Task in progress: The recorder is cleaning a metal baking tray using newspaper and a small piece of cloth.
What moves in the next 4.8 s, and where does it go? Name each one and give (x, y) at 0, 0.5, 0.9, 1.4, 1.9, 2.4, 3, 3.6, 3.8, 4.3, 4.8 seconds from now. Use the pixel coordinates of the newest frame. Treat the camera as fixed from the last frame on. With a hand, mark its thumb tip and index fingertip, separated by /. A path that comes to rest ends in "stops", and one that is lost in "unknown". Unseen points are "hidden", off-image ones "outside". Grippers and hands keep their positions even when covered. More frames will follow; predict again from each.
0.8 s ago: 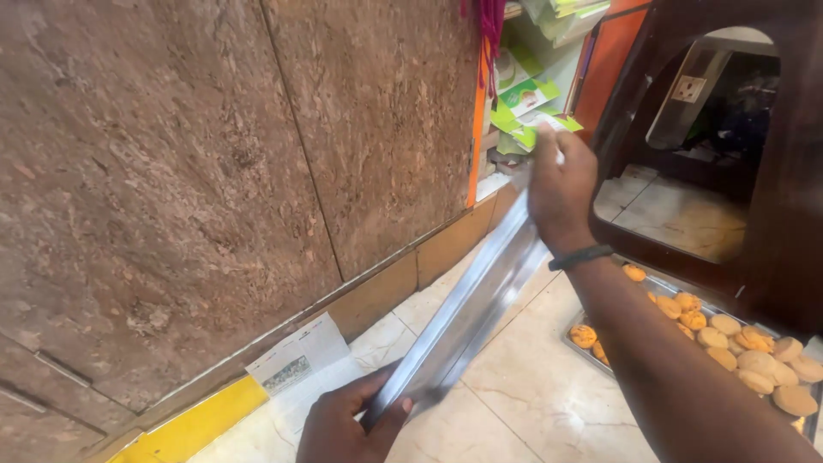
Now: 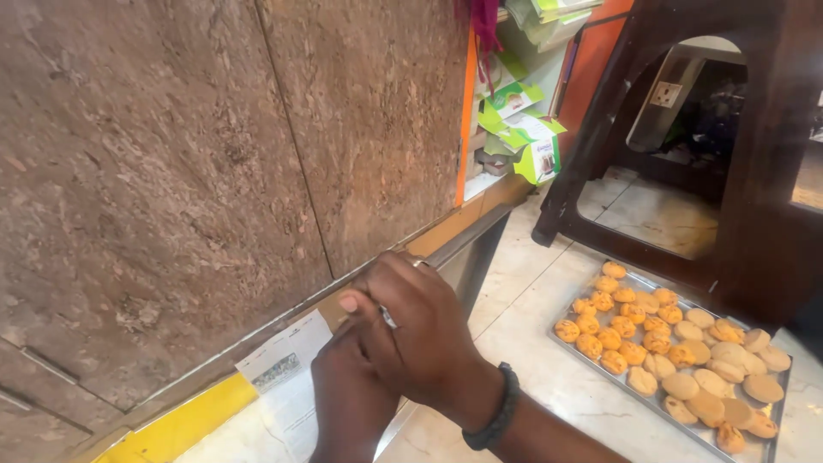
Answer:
empty metal baking tray: (460, 293) (465, 288) (495, 300) (511, 303) (464, 334) (470, 338) (458, 335) (450, 316) (456, 316) (455, 317) (455, 310)
left hand: (393, 326)/(389, 338) (392, 316)/(375, 318) (432, 304)/(418, 301) (436, 312)/(431, 313) (419, 320)/(398, 338) (414, 335)/(410, 342) (418, 328)/(407, 336) (421, 272)/(404, 253) (458, 262)/(438, 260) (443, 258)/(438, 258) (435, 261)/(435, 255)
right hand: (352, 301)/(372, 303) (343, 293)/(368, 298) (376, 286)/(388, 283) (396, 296)/(410, 297) (478, 240)/(479, 251) (397, 301)/(405, 306) (471, 252)/(473, 263) (505, 218)/(512, 229) (492, 225)/(501, 235) (465, 238)/(472, 241) (566, 196)/(552, 221)

